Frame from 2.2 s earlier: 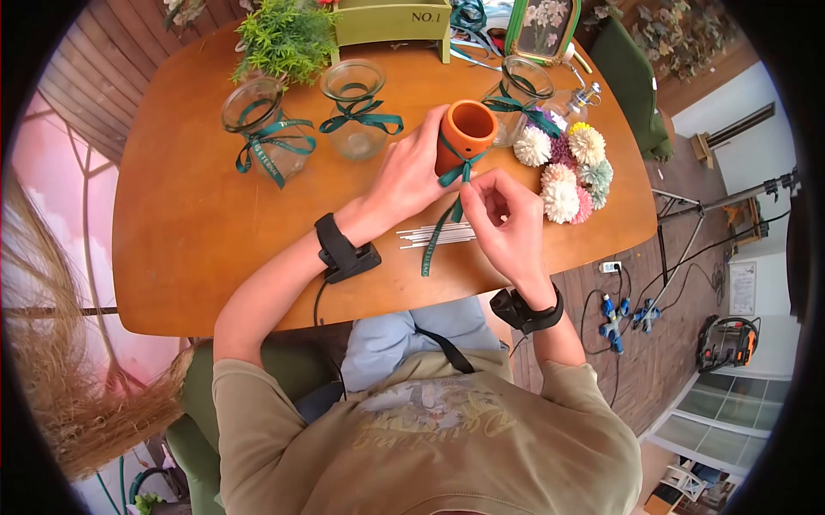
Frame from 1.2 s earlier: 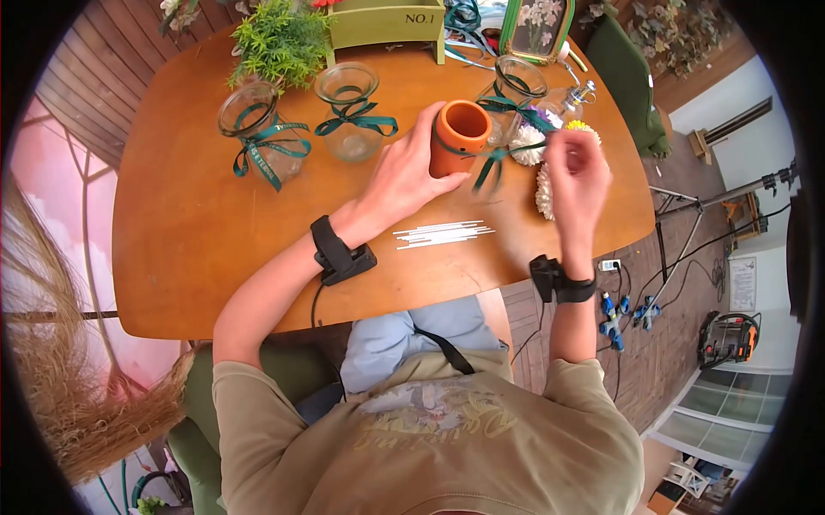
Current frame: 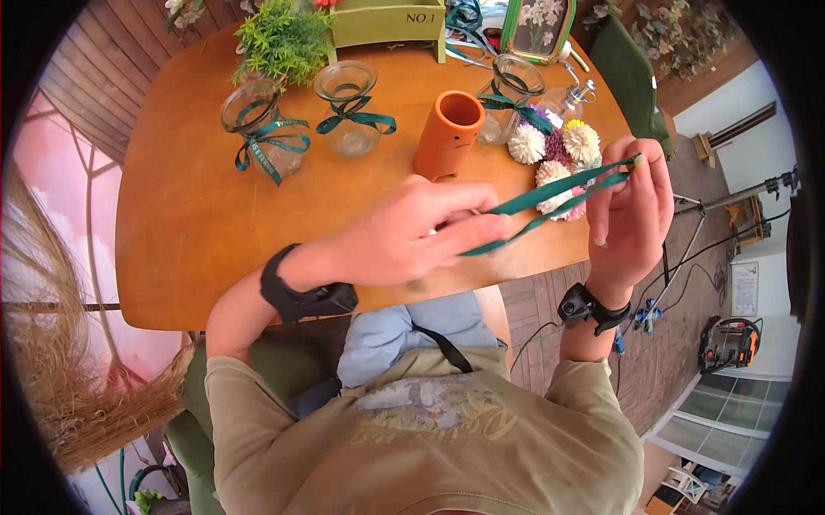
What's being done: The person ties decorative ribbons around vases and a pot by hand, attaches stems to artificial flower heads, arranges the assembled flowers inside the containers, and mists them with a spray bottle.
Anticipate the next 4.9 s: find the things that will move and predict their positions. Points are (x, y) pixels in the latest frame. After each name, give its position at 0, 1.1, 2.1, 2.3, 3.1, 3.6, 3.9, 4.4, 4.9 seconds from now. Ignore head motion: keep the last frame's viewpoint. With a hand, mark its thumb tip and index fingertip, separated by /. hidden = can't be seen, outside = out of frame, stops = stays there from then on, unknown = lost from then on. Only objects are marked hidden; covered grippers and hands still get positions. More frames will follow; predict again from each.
orange pot with a face: (449, 136) (445, 122) (439, 95) stops
rounded glass vase: (348, 109) (348, 109) (401, 134) (405, 135) (403, 135) (403, 135) (412, 142) (405, 139) (400, 138)
teal printed ribbon: (561, 189) (438, 205) stops
teal printed ribbon: (348, 117) (348, 117) (406, 161) (406, 168) (403, 173) (408, 166) (417, 172) (410, 170) (458, 147)
left hand: (490, 225)/(480, 244) (363, 160)/(305, 105) (418, 170)/(398, 111) (421, 171)/(401, 111) (423, 172)/(400, 113) (421, 175)/(400, 113) (421, 182)/(397, 109) (419, 185)/(395, 100) (419, 184)/(393, 98)
right hand: (638, 165)/(627, 153) (434, 141)/(469, 112) (422, 209)/(436, 206) (416, 270)/(429, 263) (407, 305)/(413, 302) (425, 134)/(430, 135) (435, 139)/(446, 135) (441, 128)/(448, 126) (556, 116)/(536, 102)

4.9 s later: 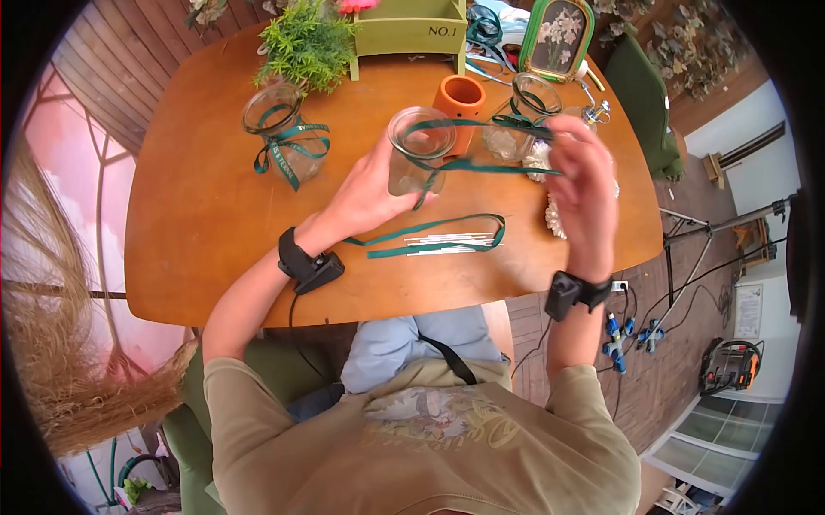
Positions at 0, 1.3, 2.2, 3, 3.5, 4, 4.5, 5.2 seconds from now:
rounded glass vase: (420, 152) (367, 119) stops
wide faceted glass vase: (522, 116) (522, 116) (525, 117) (520, 162) stops
teal printed ribbon: (477, 165) (455, 211) (438, 223) stops
teal printed ribbon: (525, 124) (525, 124) (512, 122) (512, 187) (518, 190) (521, 191) (521, 190) (519, 198)
left hand: (436, 197)/(415, 111) (387, 150)/(344, 97) (410, 225)/(382, 145) (513, 206)/(499, 132) stops
right hand: (572, 139)/(554, 123) (519, 222)/(522, 220) (518, 106)/(543, 74) (549, 191)/(554, 189) (559, 226)/(559, 225) (598, 215)/(612, 212) (503, 216)/(508, 210) (564, 182)/(561, 183)

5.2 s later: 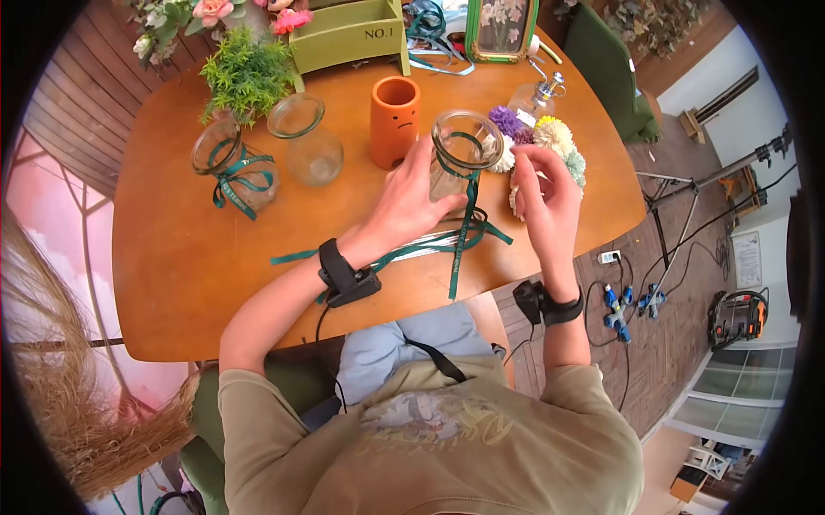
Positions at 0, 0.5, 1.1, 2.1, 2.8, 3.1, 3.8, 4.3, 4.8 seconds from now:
wide faceted glass vase: (463, 154) (462, 155) (477, 131) (466, 120) stops
ribbed glass vase: (235, 165) (235, 165) (235, 165) (235, 165) (235, 165) (235, 165) (236, 168) (278, 221) (319, 227)
teal printed ribbon: (473, 191) (497, 156) (732, 238) (465, 212) (398, 246) (391, 246) (377, 250) (362, 258) hidden
teal printed ribbon: (231, 176) (231, 176) (231, 176) (231, 176) (231, 176) (231, 176) (229, 179) (296, 245) (338, 263)
left hand: (462, 198)/(443, 129) (463, 199)/(439, 126) (481, 171)/(448, 110) (391, 291)/(407, 291) (340, 284)/(335, 242) (317, 279)/(312, 249) (252, 201)/(225, 148) (305, 259)/(275, 200) (339, 273)/(322, 209)
right hand: (513, 166)/(512, 168) (547, 119)/(553, 118) (776, 211)/(770, 180) (544, 156)/(539, 139) (484, 214)/(492, 209) (461, 218)/(467, 206) (463, 220)/(461, 209) (398, 230)/(395, 217) (367, 240)/(371, 231)

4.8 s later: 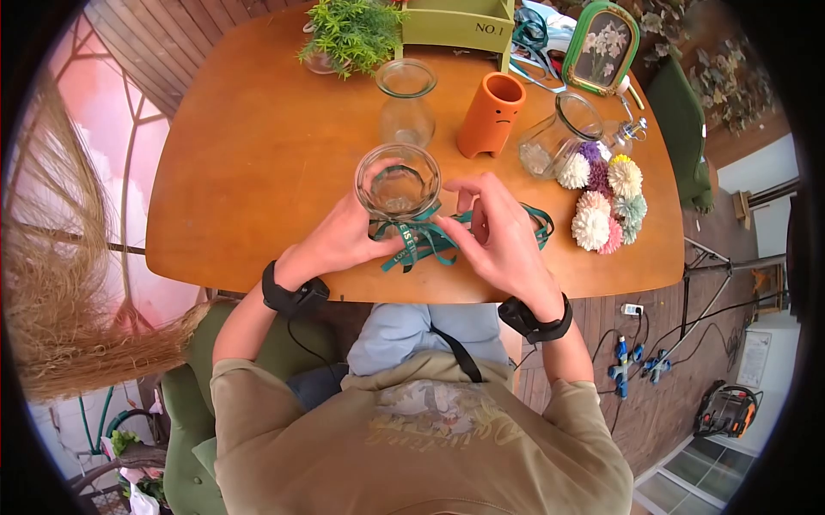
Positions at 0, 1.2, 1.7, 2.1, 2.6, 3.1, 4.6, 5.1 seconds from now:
ribbed glass vase: (398, 191) (394, 188) (394, 189) (395, 188) (397, 188) (397, 188) (309, 123) (312, 122)
teal printed ribbon: (412, 229) (417, 227) (419, 237) (421, 234) (416, 255) (412, 241) (696, 187) (501, 209)
left hand: (405, 240)/(407, 174) (409, 242)/(400, 170) (406, 240)/(399, 170) (407, 240)/(399, 170) (407, 238)/(397, 166) (410, 240)/(398, 158) (333, 158)/(303, 100) (265, 168)/(241, 141)
right hand: (449, 215)/(455, 209) (419, 256)/(429, 253) (424, 389)/(433, 381) (442, 249)/(449, 236) (458, 409)/(464, 402) (445, 200)/(444, 199) (778, 190)/(764, 133) (550, 184)/(554, 172)

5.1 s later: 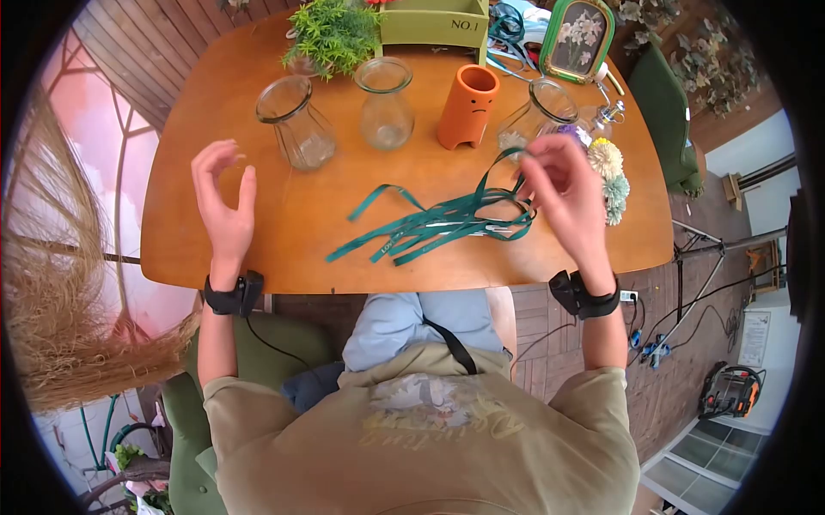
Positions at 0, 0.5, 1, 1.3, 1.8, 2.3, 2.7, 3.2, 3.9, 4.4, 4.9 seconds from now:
wide faceted glass vase: (536, 118) (536, 118) (536, 118) (536, 118) (536, 118) (536, 118) (536, 118) (526, 132) (511, 149) stops
teal printed ribbon: (480, 191) (475, 208) (482, 203) (478, 211) (474, 213) (464, 214) (464, 214) (466, 214) (476, 218) (508, 200) (582, 170)
left hand: (255, 166)/(232, 141) (430, 271)/(450, 204) (398, 244)/(439, 218) (396, 224)/(426, 197) (402, 234)/(430, 209) (406, 196)/(414, 174) (423, 198)/(427, 179) (421, 232)/(423, 220) (443, 236)/(444, 227) (432, 188)/(429, 186) (466, 157)/(462, 127)
right hand: (527, 165)/(531, 153) (518, 202)/(520, 195) (523, 220)/(527, 215) (532, 215)/(533, 205) (520, 220)/(523, 209) (532, 207)/(535, 194) (550, 135)/(583, 114) (527, 135)/(557, 123) (488, 245)/(486, 225) (551, 222)/(555, 220) (620, 137)/(601, 118)

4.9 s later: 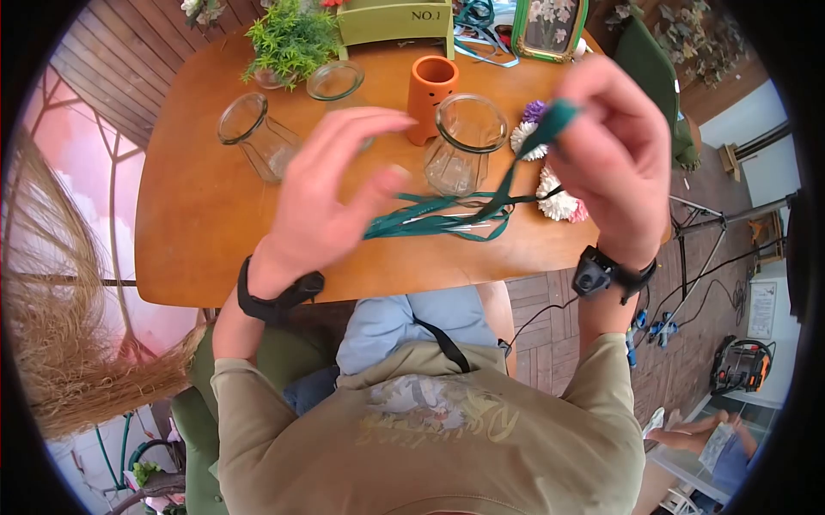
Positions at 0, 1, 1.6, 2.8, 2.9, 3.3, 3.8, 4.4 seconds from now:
teal printed ribbon: (522, 161) (441, 172) (460, 192) (461, 190) (462, 190) (474, 194) (467, 208) (464, 194)
left hand: (404, 160)/(396, 128) (437, 178)/(439, 186) (462, 189)/(467, 191) (459, 171)/(454, 167) (458, 169)/(453, 165) (456, 160)/(457, 164) (456, 164)/(465, 172) (446, 169)/(451, 177)
right hand: (565, 115)/(543, 95) (529, 176)/(519, 161) (468, 213)/(468, 206) (480, 226)/(487, 228) (484, 222)/(492, 227) (500, 226)/(518, 232) (505, 224)/(475, 192) (485, 216)/(466, 200)

